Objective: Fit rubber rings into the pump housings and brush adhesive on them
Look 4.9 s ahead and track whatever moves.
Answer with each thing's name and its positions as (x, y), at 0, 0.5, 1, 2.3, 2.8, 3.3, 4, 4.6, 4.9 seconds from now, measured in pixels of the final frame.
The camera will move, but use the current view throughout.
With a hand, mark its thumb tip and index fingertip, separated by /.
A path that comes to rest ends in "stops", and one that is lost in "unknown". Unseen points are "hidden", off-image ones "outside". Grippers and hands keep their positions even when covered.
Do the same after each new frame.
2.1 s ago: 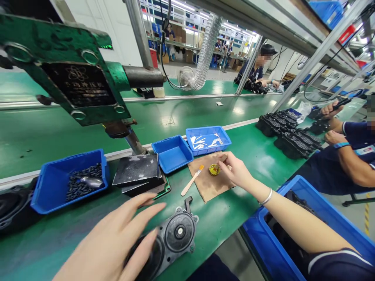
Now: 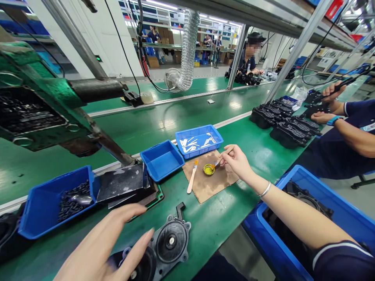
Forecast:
black pump housing with two rubber rings: (154, 254) (153, 256) (152, 259) (149, 263) (148, 263) (149, 263) (145, 267) stops
wooden adhesive brush with metal ferrule: (220, 160) (222, 160) (229, 164) (164, 225) (184, 234) outside outside (150, 261) (143, 251)
right hand: (222, 154)/(225, 150) (224, 154)/(229, 151) (230, 161)/(232, 159) (170, 229)/(163, 235) (190, 236)/(177, 243) outside outside (153, 265)/(143, 267) (146, 257)/(136, 261)

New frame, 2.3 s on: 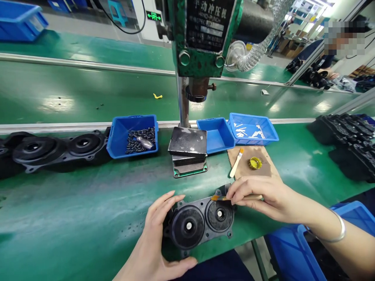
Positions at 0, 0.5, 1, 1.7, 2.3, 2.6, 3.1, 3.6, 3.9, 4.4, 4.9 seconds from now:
wooden adhesive brush with metal ferrule: (236, 198) (255, 215) (246, 267) (231, 268) (230, 225) (225, 213) (222, 196) (224, 202) (222, 212) (219, 247) outside
right hand: (241, 204)/(235, 206) (258, 220)/(251, 221) outside outside (228, 229)/(228, 228) (223, 219)/(222, 218) (220, 199)/(222, 197) (223, 205)/(225, 206) (222, 213)/(224, 215) (224, 258)/(219, 273) outside

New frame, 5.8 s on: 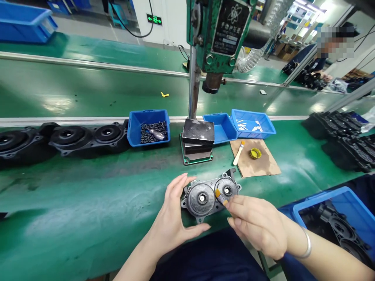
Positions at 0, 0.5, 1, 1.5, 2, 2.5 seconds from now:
wooden adhesive brush with metal ferrule: (230, 208) (223, 235) (222, 237) (199, 229) (201, 181) (199, 170)
left hand: (206, 220)/(188, 178) (205, 219)/(187, 177) (205, 219)/(188, 178) (203, 220)/(185, 179) (207, 224)/(178, 179) (205, 222)/(177, 178)
right hand: (236, 221)/(231, 225) (229, 253)/(221, 249) (225, 262)/(214, 248) (206, 248)/(197, 246) (202, 183)/(201, 180) (198, 168)/(201, 165)

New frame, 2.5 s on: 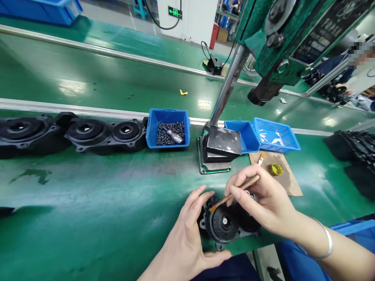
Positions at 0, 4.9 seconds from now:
black pump housing with two rubber rings: (233, 219) (222, 226)
wooden adhesive brush with metal ferrule: (234, 194) (290, 182)
left hand: (226, 247)/(204, 196) (208, 237)/(203, 200)
right hand: (233, 191)/(237, 189) (336, 199)/(293, 190)

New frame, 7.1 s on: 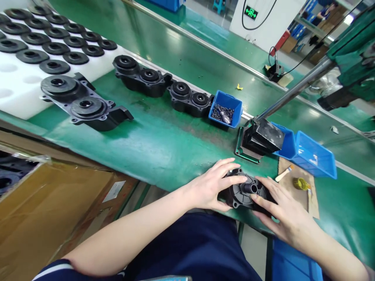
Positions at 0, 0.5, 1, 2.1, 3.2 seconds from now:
black pump housing with two rubber rings: (245, 195) (230, 185) (228, 179) stops
black pump cover with spout: (248, 190) (238, 184) (236, 179) stops
left hand: (232, 208)/(247, 180) (236, 194)/(221, 158) (234, 191)/(221, 160) stops
right hand: (258, 209)/(251, 196) (234, 206)/(244, 164) (235, 202)/(240, 165) (239, 194)/(238, 167) (231, 197)/(236, 174)

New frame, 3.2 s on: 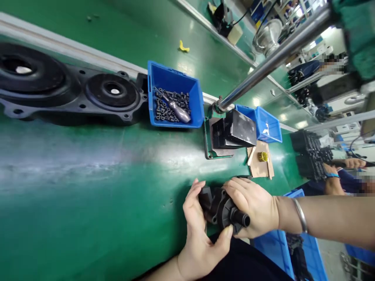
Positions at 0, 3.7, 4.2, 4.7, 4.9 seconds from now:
left hand: (227, 227)/(201, 191) (226, 222)/(228, 204) unknown

